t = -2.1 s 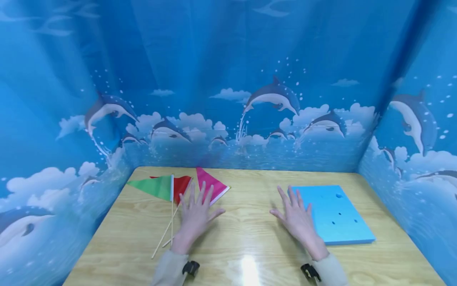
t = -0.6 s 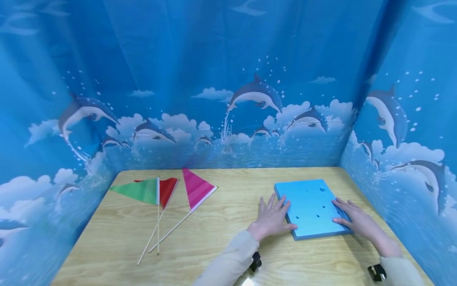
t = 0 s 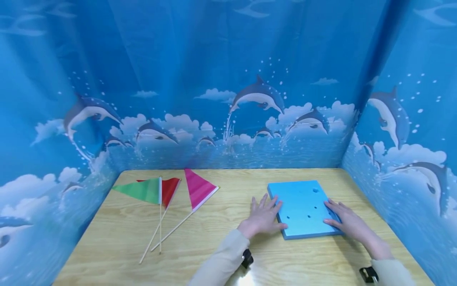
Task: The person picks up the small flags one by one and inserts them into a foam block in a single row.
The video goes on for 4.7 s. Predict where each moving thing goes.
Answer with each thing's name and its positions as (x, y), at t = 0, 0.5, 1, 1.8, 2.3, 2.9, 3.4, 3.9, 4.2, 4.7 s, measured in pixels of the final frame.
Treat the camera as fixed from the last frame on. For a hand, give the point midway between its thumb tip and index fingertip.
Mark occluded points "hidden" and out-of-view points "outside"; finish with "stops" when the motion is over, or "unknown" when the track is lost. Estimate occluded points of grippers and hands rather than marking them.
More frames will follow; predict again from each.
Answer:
blue foam block: (303, 208) (290, 207) (276, 205) (256, 207) (246, 212) (240, 215) stops
left hand: (285, 213) (270, 212) (256, 209) (234, 211) (223, 215) unknown
right hand: (324, 212) (309, 211) (295, 211) (277, 215) (268, 220) (263, 224) stops

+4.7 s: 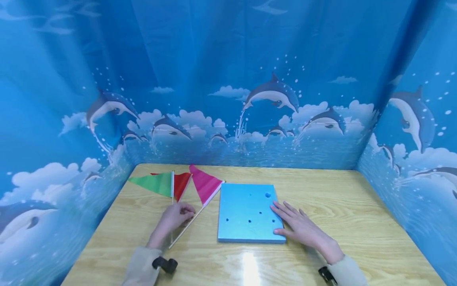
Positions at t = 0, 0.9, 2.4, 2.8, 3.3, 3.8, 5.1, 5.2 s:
pink flag: (206, 190) (207, 186) (239, 155) (255, 153) (268, 163) (273, 168) (277, 170) (278, 170)
left hand: (193, 214) (194, 215) (239, 183) (259, 180) (274, 190) (276, 195) stops

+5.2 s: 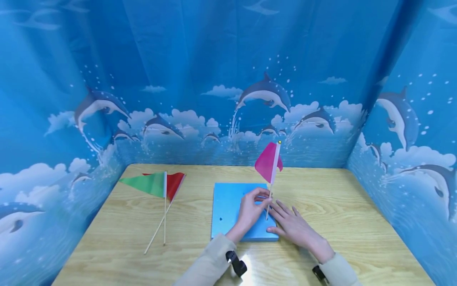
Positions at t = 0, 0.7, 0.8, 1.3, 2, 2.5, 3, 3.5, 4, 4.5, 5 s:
green flag: (155, 187) (155, 187) (155, 187) (155, 187) (155, 187) (155, 186) (158, 186) (161, 176) (176, 164) (204, 154) (234, 157)
left hand: (271, 196) (263, 191) (257, 187) (220, 178) (172, 184) (164, 204) (165, 207) (167, 196) (183, 185) (214, 178) (240, 181)

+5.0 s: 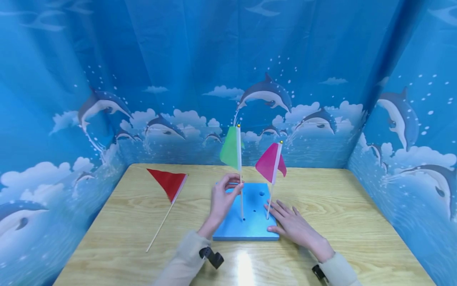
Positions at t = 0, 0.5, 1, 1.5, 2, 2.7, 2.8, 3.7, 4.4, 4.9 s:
green flag: (235, 156) (240, 165) (243, 169) stops
red flag: (173, 188) (173, 188) (173, 188) (173, 188) (173, 188) (173, 188) (173, 188) (172, 189) (182, 181) (192, 160)
left hand: (241, 181) (245, 189) (247, 194) (244, 192) (208, 187) (170, 193) (168, 195) (169, 213) (177, 200) (195, 182)

